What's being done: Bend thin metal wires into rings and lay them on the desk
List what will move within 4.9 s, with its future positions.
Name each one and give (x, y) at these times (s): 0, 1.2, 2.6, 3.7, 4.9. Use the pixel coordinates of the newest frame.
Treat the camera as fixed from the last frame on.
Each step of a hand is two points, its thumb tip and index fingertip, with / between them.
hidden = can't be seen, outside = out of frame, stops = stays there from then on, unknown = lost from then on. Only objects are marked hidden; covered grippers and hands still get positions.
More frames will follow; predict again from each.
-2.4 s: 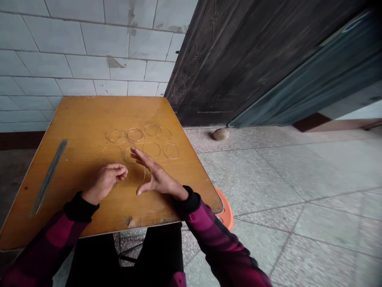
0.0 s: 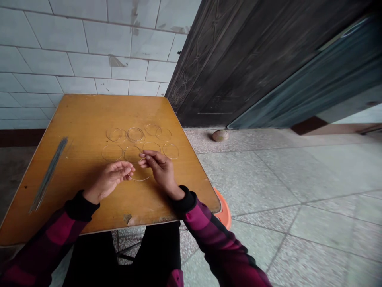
thin metal wire: (140, 167) (138, 164) (136, 170) (134, 173) (134, 174)
left hand: (131, 168)/(132, 168) (129, 168)/(130, 173) (134, 172)/(130, 179) (132, 165)/(141, 182) (121, 158)/(139, 165)
right hand: (146, 157)/(142, 152) (143, 166)/(140, 162) (140, 170)/(138, 174) (138, 170)/(142, 177) (138, 168)/(139, 172)

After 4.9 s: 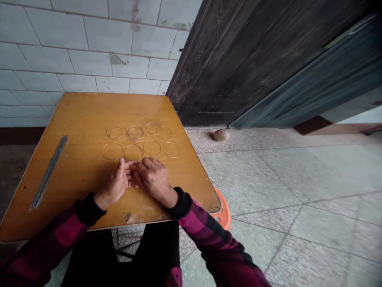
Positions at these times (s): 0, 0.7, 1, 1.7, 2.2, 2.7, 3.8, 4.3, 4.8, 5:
thin metal wire: (134, 172) (133, 174) (134, 172) (136, 174) (122, 152) (113, 150) stops
thin metal wire: hidden hidden hidden hidden hidden hidden hidden (107, 154) (129, 167) (124, 167)
left hand: (121, 157)/(139, 164) (129, 160)/(135, 165) (122, 155)/(138, 162) (131, 167)/(130, 173) (113, 152)/(112, 157) (105, 149)/(105, 150) (63, 167)/(64, 168) (107, 152)/(104, 149) (121, 152)/(119, 155) (103, 142)/(104, 147)
right hand: (138, 167)/(139, 170) (136, 168)/(138, 171) (139, 167)/(139, 170) (140, 164)/(140, 165) (147, 160)/(145, 153) (147, 161)/(144, 158) (152, 155)/(149, 154) (148, 159)/(144, 156) (140, 182)/(130, 180) (140, 188)/(133, 187)

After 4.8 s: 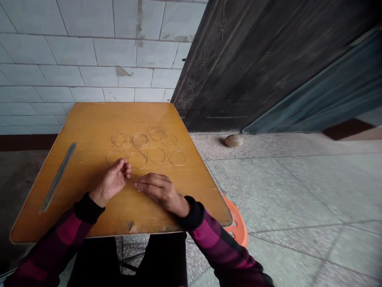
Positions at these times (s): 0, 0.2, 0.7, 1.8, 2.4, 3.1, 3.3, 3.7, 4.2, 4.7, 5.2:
thin metal wire: (133, 175) (127, 175) (149, 169) (136, 183) (135, 197) (136, 197) (137, 192) (138, 179) (141, 176) stops
left hand: (125, 160)/(123, 162) (108, 150)/(109, 155) (121, 160)/(119, 165) (131, 175)/(132, 184) (133, 184)/(135, 194) (135, 192)/(136, 194) (136, 187)/(136, 188) (130, 174)/(129, 174) (136, 178)/(135, 177) stops
right hand: (142, 190)/(132, 187) (142, 197)/(135, 195) (170, 160)/(159, 169) (148, 177)/(153, 193) (138, 190)/(145, 201) (140, 188)/(140, 194) (140, 181)/(141, 186) (131, 193)/(135, 161) (131, 187)/(137, 160) stops

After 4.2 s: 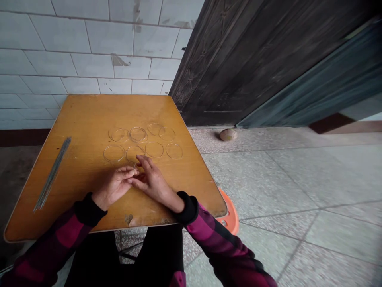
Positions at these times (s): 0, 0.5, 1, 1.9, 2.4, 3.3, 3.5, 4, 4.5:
thin metal wire: (139, 171) (140, 171) (140, 171) (134, 162) (135, 163) (136, 169) (137, 169) (140, 174) (139, 176)
left hand: (135, 172)/(133, 172) (135, 173)/(134, 173) (133, 172)/(132, 173) (124, 163)/(122, 168) (127, 167)/(125, 170) (126, 164)/(124, 168) (127, 165)/(124, 169) (128, 168)/(125, 170) (130, 171)/(128, 169)
right hand: (129, 182)/(134, 155) (131, 179)/(136, 154) (130, 180)/(136, 154) (128, 182)/(145, 146) (129, 180)/(140, 152) (130, 188)/(142, 153) (129, 190)/(143, 155) (131, 197)/(142, 153) (132, 197)/(140, 156)

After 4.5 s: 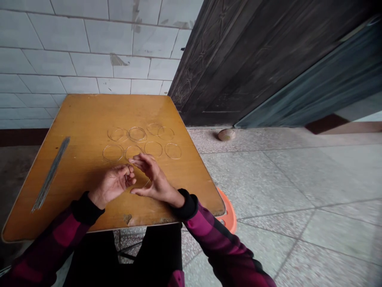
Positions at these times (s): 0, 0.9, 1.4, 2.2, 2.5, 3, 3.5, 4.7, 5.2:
thin metal wire: (138, 175) (139, 171) (139, 172) (140, 173) (139, 174) (140, 173) (141, 174) (136, 172) (133, 165)
left hand: (129, 170)/(127, 168) (125, 163)/(127, 168) (125, 165)/(126, 168) (127, 168)/(127, 169) (128, 169)/(128, 170) (130, 173)/(130, 173) (131, 172)/(129, 174) (128, 166)/(128, 169) (124, 160)/(125, 164)
right hand: (131, 196)/(139, 156) (133, 194)/(144, 153) (133, 196)/(144, 152) (133, 192)/(144, 153) (133, 191)/(142, 154) (133, 188)/(143, 154) (131, 187)/(143, 154) (129, 196)/(140, 155) (137, 174)/(135, 155)

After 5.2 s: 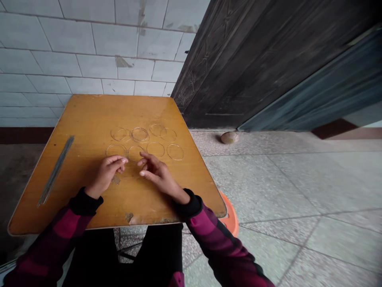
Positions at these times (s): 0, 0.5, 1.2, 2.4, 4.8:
thin metal wire: (135, 164) (136, 163) (135, 161) (136, 155) (136, 155)
right hand: (139, 173)/(138, 155) (143, 161)/(142, 159) (143, 161)/(143, 157) (145, 160)/(145, 158) (165, 148)/(163, 147)

